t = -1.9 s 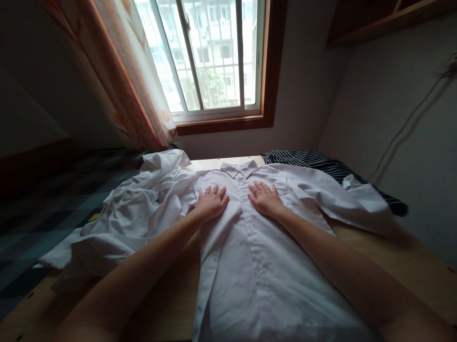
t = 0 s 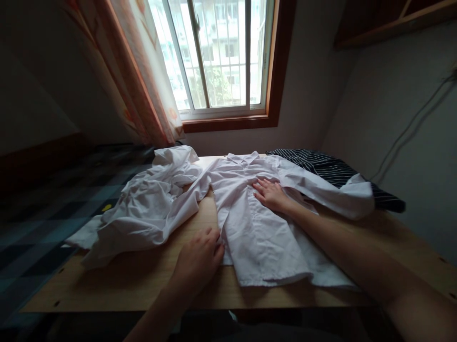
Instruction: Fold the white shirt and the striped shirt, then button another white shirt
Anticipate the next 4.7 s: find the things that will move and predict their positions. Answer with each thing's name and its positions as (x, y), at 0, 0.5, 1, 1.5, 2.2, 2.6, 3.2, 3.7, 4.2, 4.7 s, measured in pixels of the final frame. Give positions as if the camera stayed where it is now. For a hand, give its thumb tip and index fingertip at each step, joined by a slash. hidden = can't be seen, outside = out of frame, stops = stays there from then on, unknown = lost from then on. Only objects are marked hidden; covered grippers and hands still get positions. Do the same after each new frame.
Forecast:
white collared button-up shirt: (258, 211) (259, 210) (261, 210) (263, 205) (264, 206) (270, 203) (270, 202) (270, 201) (269, 202) (272, 209)
left hand: (221, 246)/(221, 245) (220, 225)/(220, 227) unknown
right hand: (254, 194)/(253, 185) (256, 199)/(253, 191) (259, 198)/(256, 200) (255, 218)/(263, 224) (259, 222)/(262, 222) (263, 220)/(262, 223) (260, 217)/(255, 218) (258, 214)/(260, 222) (258, 215)/(262, 223) (301, 198)/(309, 205)

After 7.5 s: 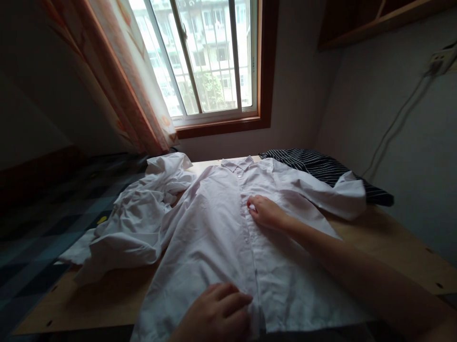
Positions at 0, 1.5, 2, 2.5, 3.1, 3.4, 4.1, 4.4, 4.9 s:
left hand: (249, 324)/(251, 330) (241, 211)/(242, 201) (241, 212)/(243, 205) (238, 213)/(242, 213) (240, 213)/(247, 208) (237, 212)/(248, 208) (242, 212)/(245, 212) (245, 211)/(242, 212) (245, 208)/(244, 212)
right hand: (251, 209)/(248, 208) (253, 210)/(253, 213) (247, 213)/(246, 218) (251, 212)/(253, 218) (244, 209)/(252, 215) (248, 211)/(250, 213) (254, 212)/(251, 215) (252, 212)/(250, 216) (252, 209)/(249, 211)

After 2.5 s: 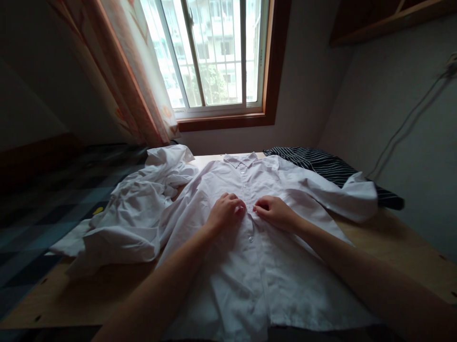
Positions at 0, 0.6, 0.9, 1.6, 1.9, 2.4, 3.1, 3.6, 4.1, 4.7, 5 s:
left hand: (241, 209)/(245, 209) (244, 210)/(251, 205) (241, 209)/(252, 205) (245, 209)/(249, 209) (248, 208)/(246, 208) stops

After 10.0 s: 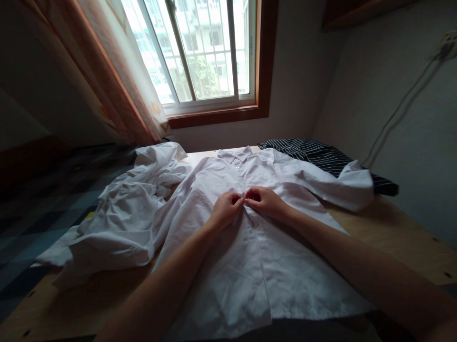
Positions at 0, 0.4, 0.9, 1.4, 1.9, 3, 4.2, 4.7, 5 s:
white collared button-up shirt: (248, 213) (249, 213) (249, 213) (249, 213) (248, 213) (251, 203) (254, 200) stops
left hand: (244, 199)/(245, 205) (245, 200)/(244, 205) (243, 200)/(245, 206) (238, 200)/(236, 195) (243, 209)/(245, 197) (243, 196)/(247, 191) (250, 216)/(251, 215) stops
right hand: (246, 202)/(246, 202) (245, 197)/(248, 202) (246, 196)/(247, 201) (248, 196)/(250, 204) (253, 201)/(250, 192) (252, 191)/(250, 181) (264, 214)/(262, 216) (259, 214)/(259, 212) (266, 212)/(264, 213)

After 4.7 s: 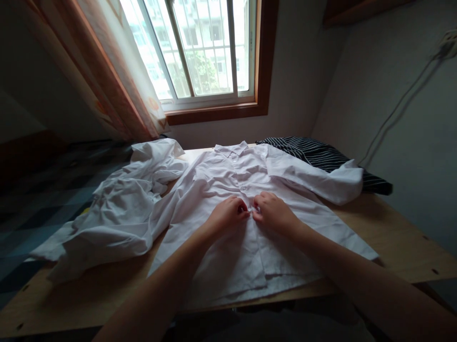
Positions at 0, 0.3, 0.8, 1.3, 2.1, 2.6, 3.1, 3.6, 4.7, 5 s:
left hand: (247, 213)/(245, 214) (247, 214)/(245, 215) (247, 214)/(245, 216) (251, 217)/(246, 221) stops
right hand: (255, 211)/(254, 209) (261, 209)/(259, 210) (256, 214)/(254, 217) (257, 213)/(255, 214) (256, 216)/(254, 218) (255, 219)/(254, 221) (255, 217)/(253, 220) (255, 211)/(253, 216) stops

